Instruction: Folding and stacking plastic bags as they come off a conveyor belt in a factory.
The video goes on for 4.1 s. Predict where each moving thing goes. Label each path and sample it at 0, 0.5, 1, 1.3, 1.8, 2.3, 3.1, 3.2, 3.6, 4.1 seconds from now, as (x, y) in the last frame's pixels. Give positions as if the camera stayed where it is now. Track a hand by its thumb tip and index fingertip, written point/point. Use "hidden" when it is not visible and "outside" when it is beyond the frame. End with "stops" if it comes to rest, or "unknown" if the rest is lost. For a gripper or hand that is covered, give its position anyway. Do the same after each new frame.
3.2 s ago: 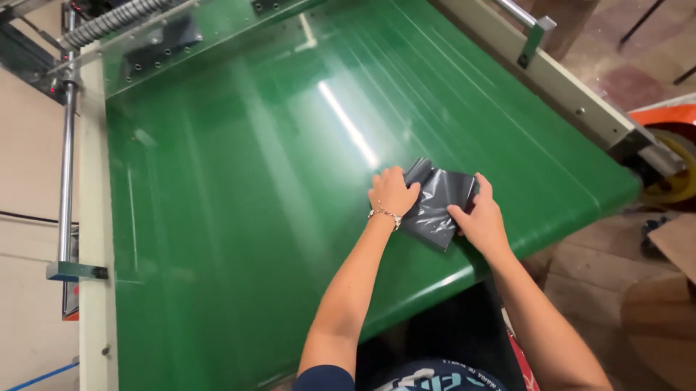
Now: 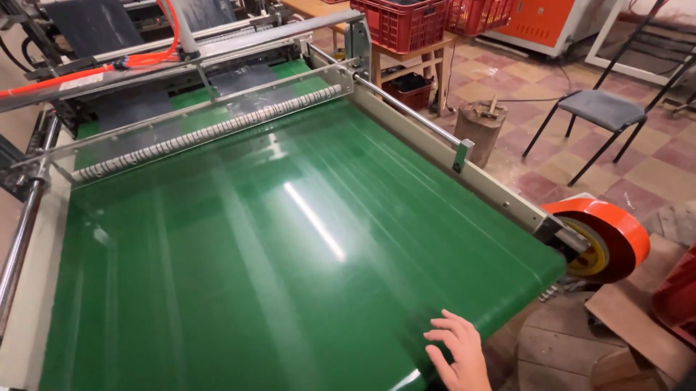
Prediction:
black plastic bag: (246, 87) (246, 87) (246, 87) (246, 87) (347, 254) (343, 253) (352, 256) (348, 248) (341, 240) (353, 242)
right hand: (431, 348)/(428, 339) (448, 343)/(448, 335) (448, 330)/(448, 321) (444, 285)/(449, 272) (459, 277)/(488, 266) (462, 249)/(464, 229) (395, 223)/(407, 225) (391, 222)/(400, 225) (381, 215)/(391, 198) (371, 222)/(374, 210)

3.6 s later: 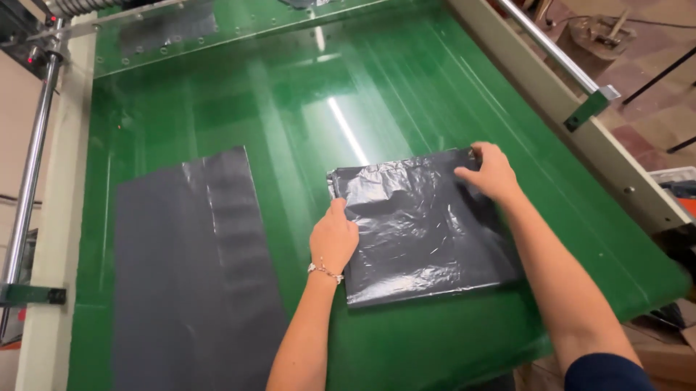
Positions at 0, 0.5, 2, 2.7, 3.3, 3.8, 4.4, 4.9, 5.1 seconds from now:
black plastic bag: (422, 226) (432, 223) (423, 274) (460, 280) (465, 274) stops
black plastic bag: (196, 277) (196, 277) (196, 277) (196, 277) (196, 277) (196, 277) (211, 302) (212, 315) (202, 310)
left hand: (346, 225)/(345, 208) (387, 226)/(385, 224) (384, 312)/(369, 268) (416, 248)/(412, 260) (435, 257)/(424, 244) outside outside outside outside
right hand: (456, 171)/(474, 151) (438, 172)/(443, 157) (453, 248)/(463, 213) (475, 292)/(461, 285) (504, 276)/(512, 265) outside/(301, 380) (287, 385)/(245, 365) outside/(301, 372) outside/(281, 372)

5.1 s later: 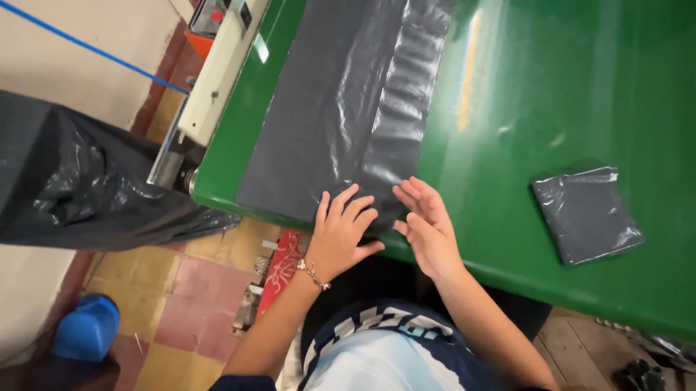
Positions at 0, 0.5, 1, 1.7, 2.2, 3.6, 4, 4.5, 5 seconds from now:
black plastic bag: (346, 109) (354, 97) (396, 148) (386, 131) (391, 127) (385, 145) (400, 184) (396, 161) (453, 186)
left hand: (383, 242)/(374, 213) (308, 201)/(316, 187) (306, 214)/(320, 205) (331, 67)/(319, 49) (343, 60)/(322, 24) (331, 180)/(328, 179) (398, 160)/(393, 188) (389, 142)/(367, 144) (454, 174)/(440, 163)
right hand: (409, 219)/(412, 181) (404, 189)/(381, 186) (476, 239)/(465, 230) (457, 80)/(458, 77) (438, 70)/(459, 39) (396, 201)/(403, 164) (416, 221)/(405, 222) (424, 188)/(421, 177) (500, 214)/(533, 197)

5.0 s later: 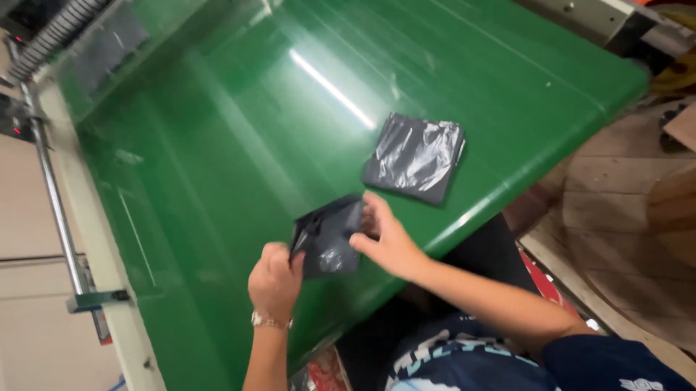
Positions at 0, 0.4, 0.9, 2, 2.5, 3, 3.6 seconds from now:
black plastic bag: (328, 237) (414, 152) (419, 150) outside outside outside outside
left hand: (301, 248)/(287, 253) (382, 138)/(367, 148) (402, 139)/(380, 135) outside outside outside outside
right hand: (352, 238)/(364, 197) (434, 149)/(460, 103) (436, 148)/(455, 104) outside outside outside outside

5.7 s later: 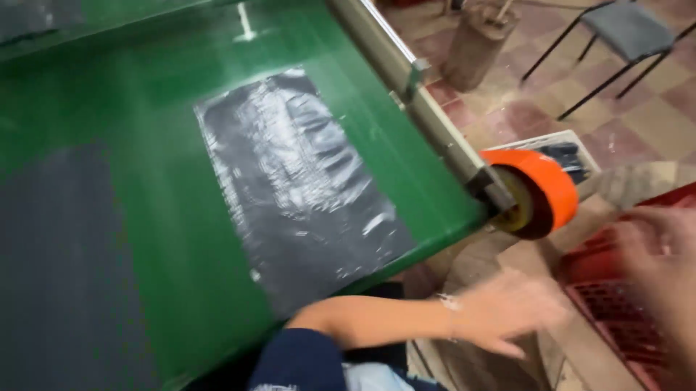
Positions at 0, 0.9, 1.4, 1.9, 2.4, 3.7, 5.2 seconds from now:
black plastic bag: (299, 190) (285, 194) (273, 196) (253, 236) (289, 215) (271, 236) (311, 238)
left hand: (528, 358)/(564, 313) (316, 326)/(307, 278) (295, 307)/(284, 291) (190, 300)/(182, 309) (220, 185)/(211, 181) (187, 235)/(206, 232) (282, 220)/(284, 238)

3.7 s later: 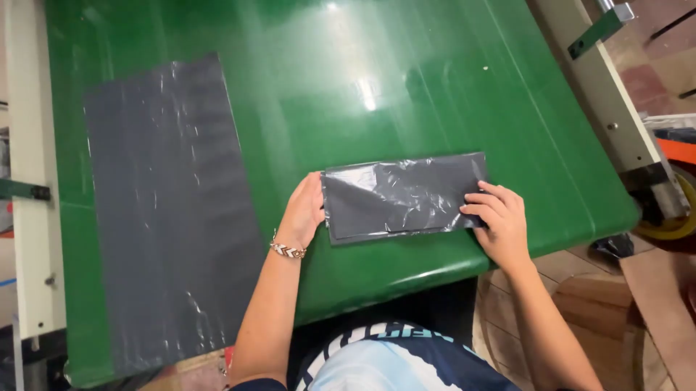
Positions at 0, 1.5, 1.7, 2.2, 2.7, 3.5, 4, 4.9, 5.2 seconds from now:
black plastic bag: (405, 197) (446, 206) (449, 202) (444, 208) stops
black plastic bag: (172, 212) (172, 212) (172, 212) (172, 212) (173, 213) (218, 228) (254, 212) (258, 195) (247, 189)
left hand: (311, 178)/(321, 176) (411, 179)/(403, 196) (421, 186)/(404, 188) (359, 308)/(336, 247) (199, 333)/(197, 324) (144, 369)/(150, 350) (139, 209)/(135, 203) (156, 182)/(114, 163) (260, 222)/(239, 180)
right hand: (471, 216)/(463, 212) (459, 225)/(446, 221) (467, 219)/(453, 214) (393, 288)/(395, 269) (262, 338)/(227, 293) (325, 271)/(308, 271) (279, 163)/(278, 163) (252, 134)/(256, 100) (253, 134)/(261, 115)

